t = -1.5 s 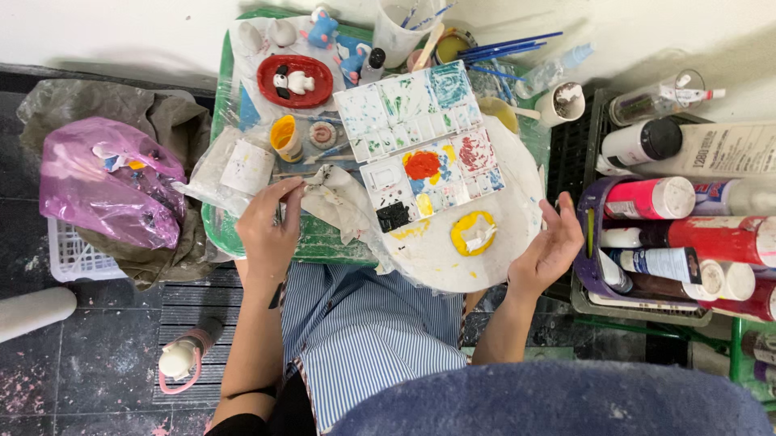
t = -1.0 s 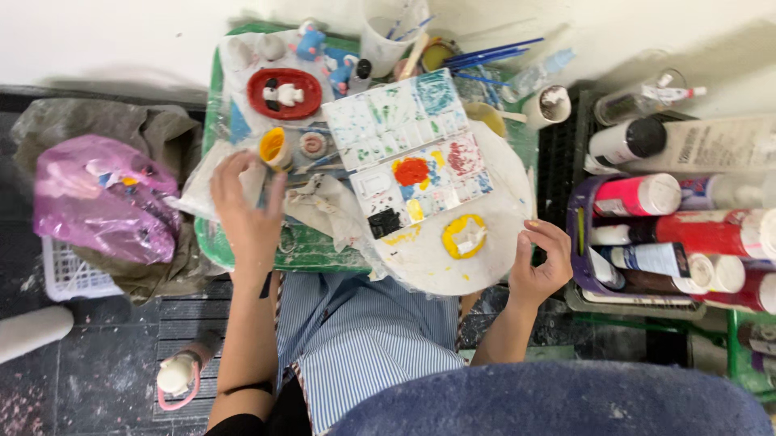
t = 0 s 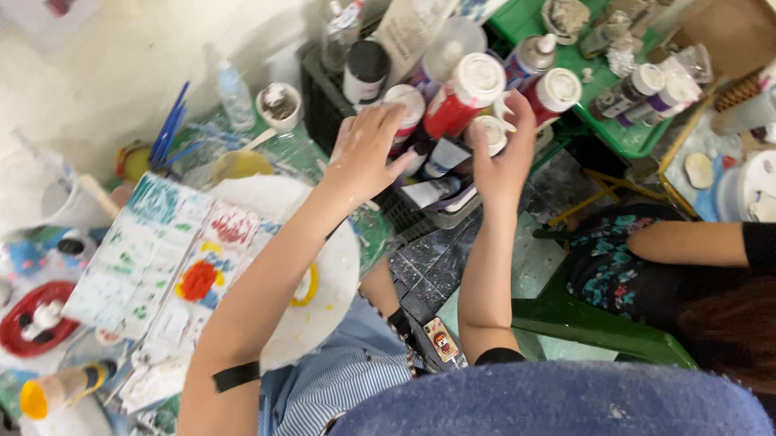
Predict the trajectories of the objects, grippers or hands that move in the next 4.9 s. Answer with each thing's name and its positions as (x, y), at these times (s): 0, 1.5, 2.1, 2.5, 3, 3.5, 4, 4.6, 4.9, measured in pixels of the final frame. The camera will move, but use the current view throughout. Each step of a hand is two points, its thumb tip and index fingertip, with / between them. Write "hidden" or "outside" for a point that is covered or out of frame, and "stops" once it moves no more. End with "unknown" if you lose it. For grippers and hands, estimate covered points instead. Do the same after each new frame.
red paint bottle: (453, 107) outside outside outside outside outside outside (142, 411) (132, 415)
white cap of the red paint bottle: (480, 78) outside outside outside outside outside outside (286, 197) (282, 204)
left hand: (411, 157)/(404, 108) outside outside outside outside outside outside/(226, 416) (190, 388)/(131, 384) (184, 386)/(119, 385)
right hand: (477, 123)/(513, 93) outside/(112, 435) outside outside outside outside outside (284, 222)/(296, 187) (296, 223)/(287, 178)

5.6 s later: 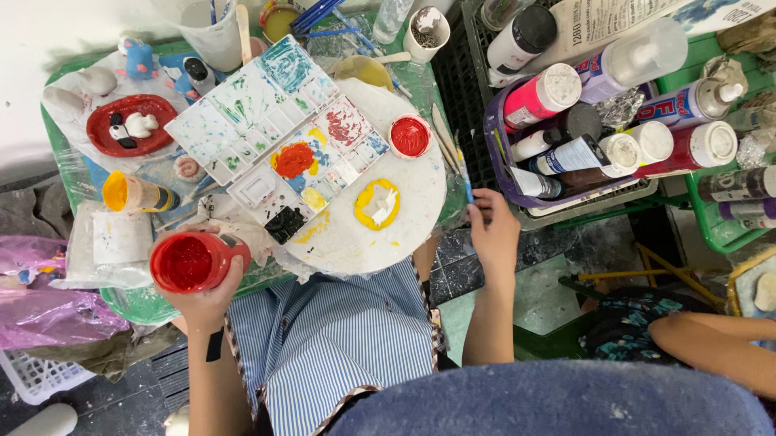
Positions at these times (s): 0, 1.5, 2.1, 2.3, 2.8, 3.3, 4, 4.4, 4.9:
red paint bottle: (194, 262) (205, 276) (205, 276) (205, 276) (205, 276) (230, 279) (229, 269) (220, 264) (224, 264)
blue-handled palette knife: (466, 179) (330, 198) (287, 249) (283, 242) (271, 253) (234, 289) (256, 272) (332, 220) (345, 183)
left hand: (241, 259)/(188, 235) (190, 292)/(137, 255) (224, 258)/(230, 251) (218, 266)/(220, 257) (236, 306)/(168, 258) (251, 296)/(213, 250) (250, 290)/(217, 242) (256, 273)/(213, 239) (264, 262)/(216, 240)
right hand: (472, 207)/(477, 193) (368, 207)/(361, 213) (325, 228)/(326, 239) (331, 221)/(317, 226) (311, 249)/(316, 240) (265, 307)/(254, 300) (289, 267)/(287, 265) (371, 216)/(363, 212) (375, 200)/(371, 190)

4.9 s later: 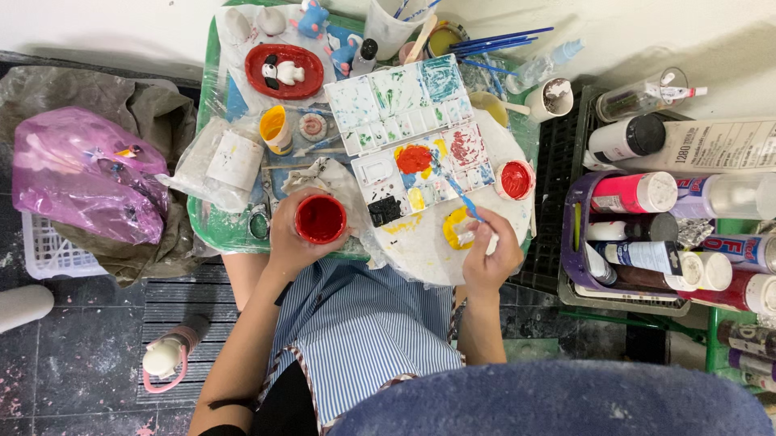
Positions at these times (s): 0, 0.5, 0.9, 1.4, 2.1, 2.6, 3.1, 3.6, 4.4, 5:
blue-handled palette knife: (460, 194) (449, 191) (472, 191) (471, 191) (473, 194) (481, 190) (459, 187) (466, 190) (484, 175) (472, 174)
right hand: (482, 219)/(480, 209) (474, 219)/(473, 208) (497, 220)/(498, 210) (494, 217)/(494, 206) (498, 219)/(497, 210) (498, 212)/(500, 200) (483, 213)/(485, 203) (493, 213)/(500, 210) (509, 188)/(510, 185) (490, 183)/(493, 177)

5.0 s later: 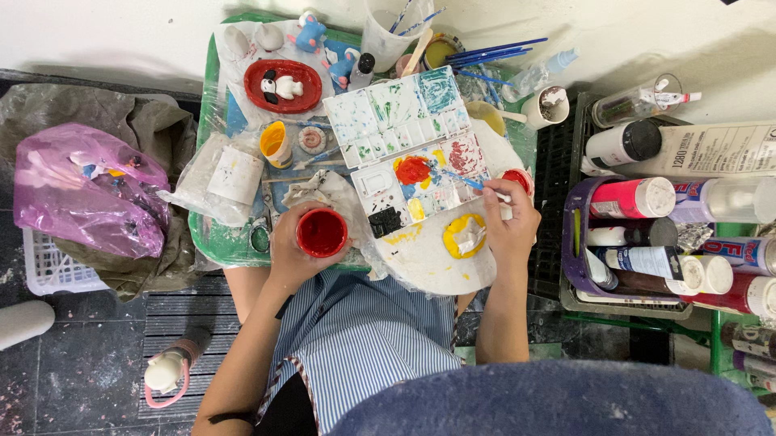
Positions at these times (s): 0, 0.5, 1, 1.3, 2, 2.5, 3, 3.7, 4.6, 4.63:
red paint bottle: (321, 233) (320, 233) (303, 231) (285, 226) (343, 227) (347, 228) (377, 216) (413, 192) (464, 185) (465, 185)
white cap of the red paint bottle: (517, 180) (517, 180) (517, 180) (517, 180) (504, 200) (386, 228) (421, 222) (470, 231) (513, 223) (513, 224)
blue-handled palette knife: (468, 182) (465, 188) (450, 188) stops
left hand: (350, 244)/(321, 208) (350, 244)/(321, 208) (337, 242)/(306, 206) (320, 239)/(285, 203) (363, 249)/(343, 199) (371, 249)/(356, 197) (377, 227)/(389, 186) (437, 200)/(465, 190) (504, 195)/(525, 188) (506, 195)/(527, 189)
right hand: (487, 190)/(489, 184) (475, 200)/(482, 190) (489, 200)/(495, 195) (509, 174)/(530, 143) (484, 214)/(526, 188) (367, 257)/(396, 225) (405, 250)/(425, 198) (491, 211)/(450, 184) (510, 226)/(510, 202) (513, 226)/(509, 202)

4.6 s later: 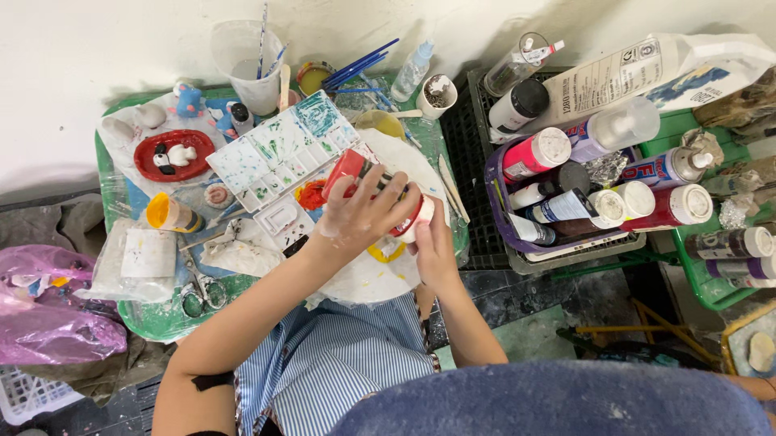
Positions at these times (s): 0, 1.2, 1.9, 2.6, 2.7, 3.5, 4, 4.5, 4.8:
red paint bottle: (373, 194) (413, 188) (617, 170) (605, 173) stops
white cap of the red paint bottle: (420, 218) (448, 227) (665, 158) (647, 163) stops
blue-handled palette knife: (359, 201) (359, 201) (359, 201) (359, 201) (359, 201) (360, 203) (342, 207) (391, 157) (461, 120)
left hand: (392, 197)/(405, 186) (441, 202)/(464, 182) (508, 161)/(519, 134) (381, 146)/(381, 139) (328, 168)/(326, 161) (233, 266)/(226, 256) (339, 222)/(335, 211) (391, 171)/(384, 170) (458, 129)/(451, 130)
right hand: (420, 220)/(417, 197) (471, 205)/(450, 200) (635, 156)/(681, 148) (473, 186)/(493, 167) (418, 200)/(424, 189) (371, 218)/(370, 202) (349, 231)/(353, 216) (450, 191)/(454, 181) (522, 119)/(540, 95)

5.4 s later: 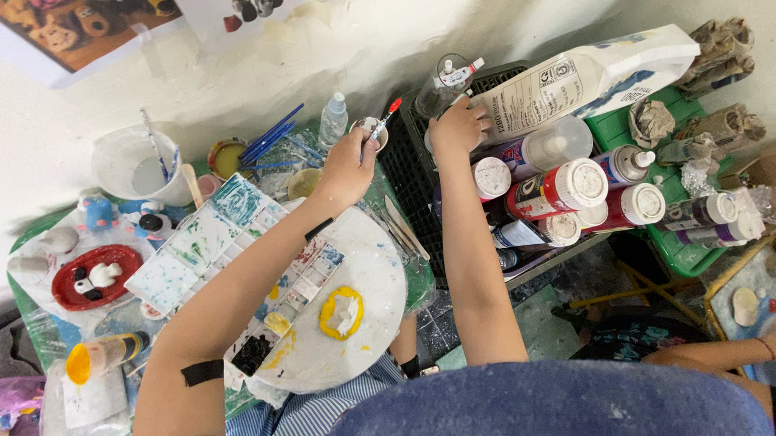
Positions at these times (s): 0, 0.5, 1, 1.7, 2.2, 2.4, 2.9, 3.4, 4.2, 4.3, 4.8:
blue-handled palette knife: (376, 132) (224, 204) (89, 410) (98, 409) (137, 334) (157, 339) (167, 330) (221, 294) (361, 246) stops
white jar with black lid: (441, 131) (372, 160) (214, 334) (220, 343) (240, 337) (270, 309) (395, 219) (389, 233) (397, 252) stops
left hand: (373, 140)/(371, 141) (284, 235)/(251, 212) (213, 361)/(147, 369) (172, 376)/(141, 361) (172, 334)/(196, 314) (214, 330)/(213, 303) (184, 327)/(206, 324) (268, 290)/(266, 283) (390, 284)/(359, 256) (390, 284)/(358, 254) (396, 288)/(358, 249)
right hand: (432, 120)/(467, 101) (377, 157)/(393, 127) (219, 310)/(211, 298) (232, 325)/(222, 310) (253, 396)/(222, 358) (284, 346)/(281, 272) (377, 237)/(399, 195) (371, 255)/(400, 205) (372, 281)/(411, 243) (373, 281)/(405, 240) (390, 298)/(390, 233)

